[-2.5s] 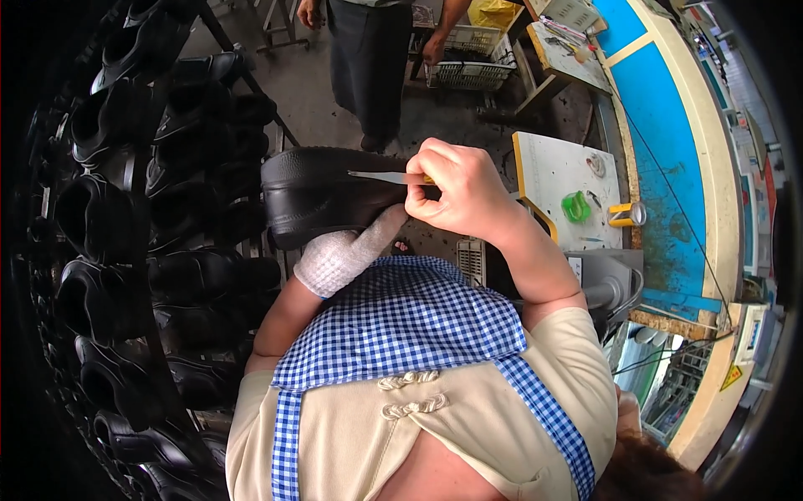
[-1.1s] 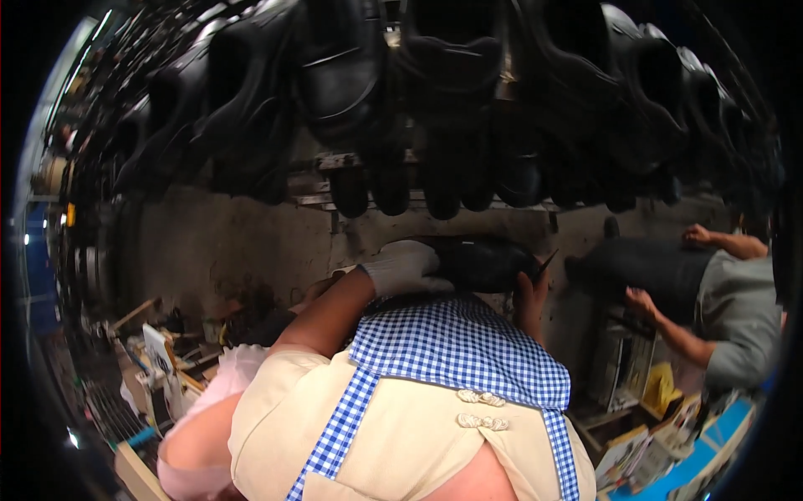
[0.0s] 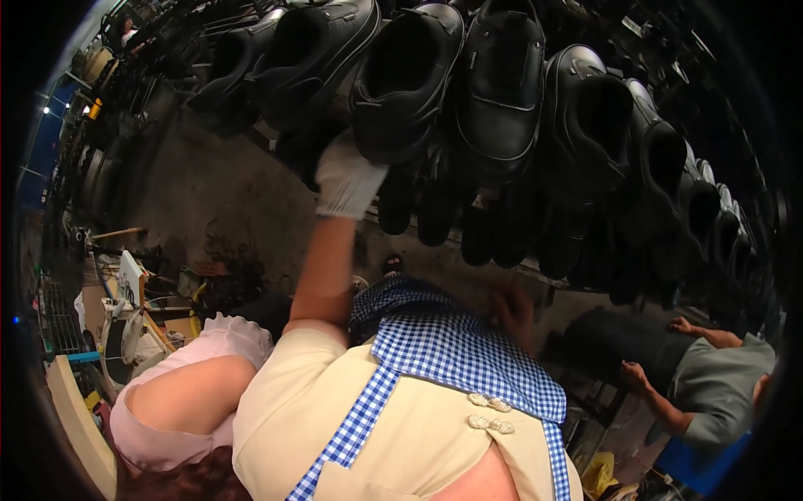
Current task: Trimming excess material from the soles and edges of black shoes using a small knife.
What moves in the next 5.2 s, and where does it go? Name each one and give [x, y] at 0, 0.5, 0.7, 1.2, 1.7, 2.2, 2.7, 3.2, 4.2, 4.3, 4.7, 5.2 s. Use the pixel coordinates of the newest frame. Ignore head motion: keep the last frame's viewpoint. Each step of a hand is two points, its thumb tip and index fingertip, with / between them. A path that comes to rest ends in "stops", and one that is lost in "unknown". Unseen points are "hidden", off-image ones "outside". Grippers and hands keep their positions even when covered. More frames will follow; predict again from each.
small knife: hidden hidden [486, 283] [498, 243] [497, 267] [495, 295] [492, 329] [506, 328] [368, 271] [358, 266] [328, 252] [369, 288]
black shoe: [314, 150] [331, 205] [370, 239] [454, 270] [442, 264] [418, 307] [458, 353] [453, 355] [378, 261] [366, 252] [322, 183] [338, 185]
black shoe: hidden hidden hidden hidden hidden hidden hidden hidden [278, 161] [278, 161] [260, 156] [284, 269]
left hand: [395, 147]/[372, 127] [313, 206]/[306, 202] [332, 227]/[333, 201] [441, 279]/[443, 270] [384, 257]/[347, 217] [445, 317]/[433, 240] [480, 360]/[484, 287] [478, 360]/[478, 289] [308, 215]/[317, 221] [294, 221]/[302, 221] [284, 167]/[268, 156] [250, 261]/[258, 243]
right hand: [491, 299]/[490, 287] [480, 285]/[478, 269] [446, 308]/[451, 250] [477, 298]/[482, 239] [505, 284]/[477, 274] [495, 299]/[496, 270] [518, 344]/[501, 334] [534, 346]/[518, 337] [438, 284]/[407, 298] [424, 271]/[400, 282] [355, 186]/[322, 202] [345, 309]/[344, 262]

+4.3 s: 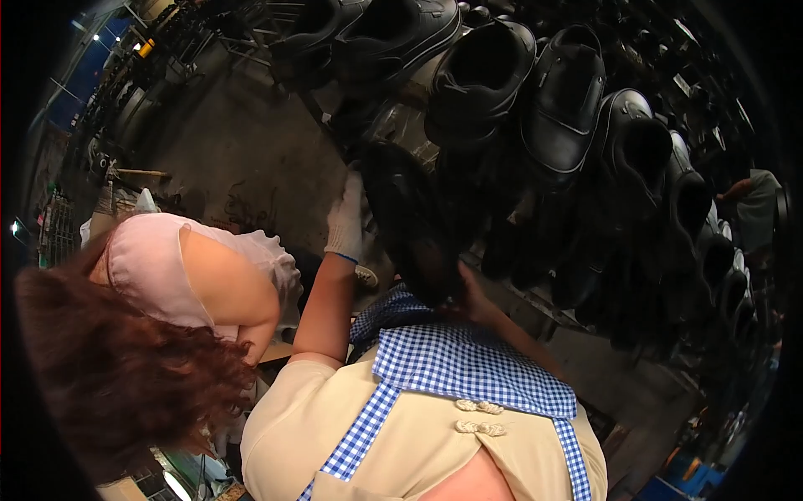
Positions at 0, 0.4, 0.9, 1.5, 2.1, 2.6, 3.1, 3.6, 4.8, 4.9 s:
small knife: [406, 229] [376, 214] [413, 248] [483, 312] [490, 311] [499, 326] [498, 310] [498, 293] hidden hidden
black shoe: [409, 225] [390, 150] [403, 156] stops
black shoe: [351, 121] [336, 113] [349, 201] [435, 279] [453, 279] [467, 283] [478, 287] [452, 265] [441, 257] [438, 256]
left hand: [352, 178]/[354, 185] [354, 130]/[341, 116] [320, 183]/[327, 175] [451, 291]/[454, 271] [478, 297]/[474, 281] [489, 301]/[485, 283] [477, 302]/[491, 285] [465, 294]/[474, 278] [467, 291]/[472, 271] [466, 290]/[471, 270]
right hand: [457, 256]/[428, 265] [419, 160]/[382, 169] [384, 262]/[396, 219] [482, 302]/[475, 279] [509, 297]/[511, 285] [513, 303]/[524, 290] [513, 317]/[533, 292] [503, 335]/[504, 304] [484, 317]/[498, 282] [485, 315]/[500, 281]

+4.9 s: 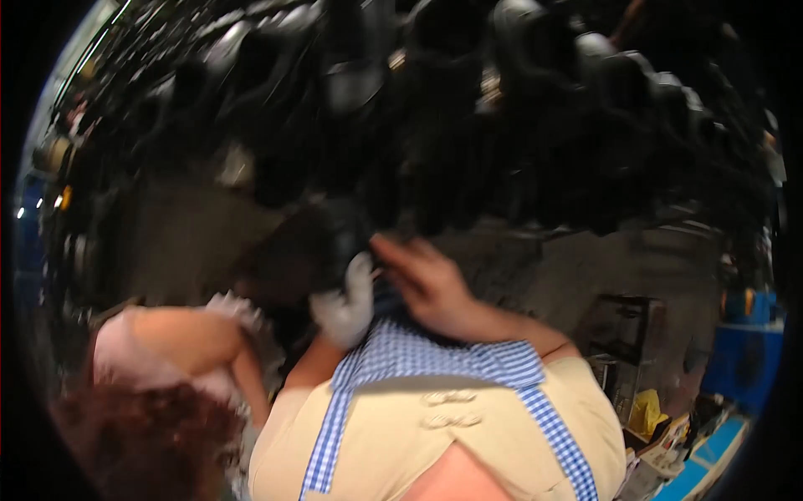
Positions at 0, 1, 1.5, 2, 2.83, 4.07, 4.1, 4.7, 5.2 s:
small knife: hidden [352, 229] [341, 236] [392, 214] hidden [377, 283] [376, 287] [393, 300] [405, 261]
black shoe: [311, 248] [294, 251] [286, 254] [309, 249] [319, 267] [336, 300] [340, 303] [350, 318] [355, 303]
left hand: [358, 263]/[354, 243] [342, 254]/[333, 233] [333, 260]/[323, 235] [320, 270]/[328, 248] [395, 315]/[393, 290] [357, 293]/[350, 231] [361, 294]/[355, 233] [397, 318]/[394, 254] [373, 305]/[375, 243]
right hand: [392, 276]/[374, 238] [375, 267]/[355, 233] [363, 274]/[344, 238] [377, 240]/[369, 215] [408, 248]/[391, 265] [395, 271]/[369, 256] [398, 276]/[372, 261] [427, 293]/[420, 282] [421, 290]/[417, 278]

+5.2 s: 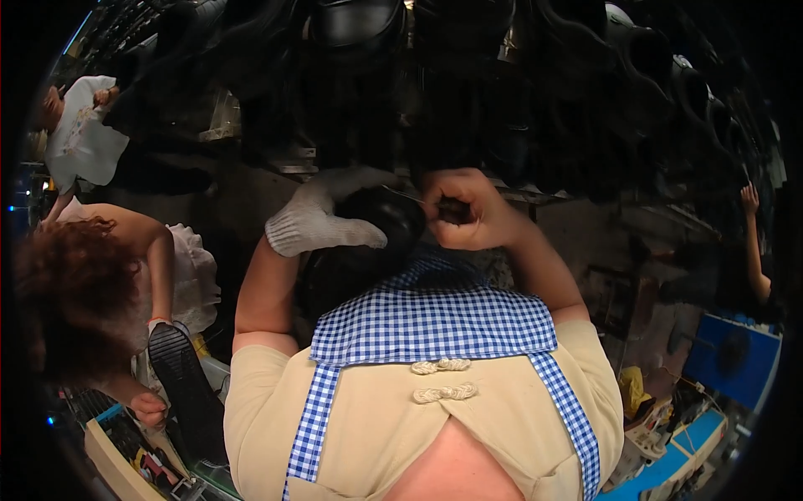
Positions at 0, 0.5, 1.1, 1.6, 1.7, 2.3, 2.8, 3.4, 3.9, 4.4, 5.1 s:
small knife: [420, 200] [365, 224] hidden hidden hidden hidden hidden hidden hidden hidden hidden
black shoe: [364, 244] [286, 223] [263, 213] [223, 163] [225, 152] hidden hidden hidden hidden hidden hidden
black shoe: hidden hidden hidden hidden hidden hidden hidden hidden hidden [587, 163] [590, 223]
left hand: [384, 246]/[387, 183] [223, 182]/[225, 163] [203, 197]/[218, 179] [221, 194]/[218, 182] [220, 178]/[218, 168] [225, 169]/[218, 168] [431, 194]/[432, 165] [489, 195]/[500, 169] [543, 176]/[553, 159] [558, 178]/[572, 156] [576, 188]/[569, 165]
right hand: [436, 232]/[431, 219] [373, 246]/[357, 230] [306, 233]/[309, 242] [237, 171]/[246, 186] [239, 172]/[251, 177] [425, 237]/[427, 243] [487, 247]/[477, 257] [509, 260]/[507, 261] [517, 247]/[508, 250] [578, 200]/[584, 189] [575, 263]/[586, 267]

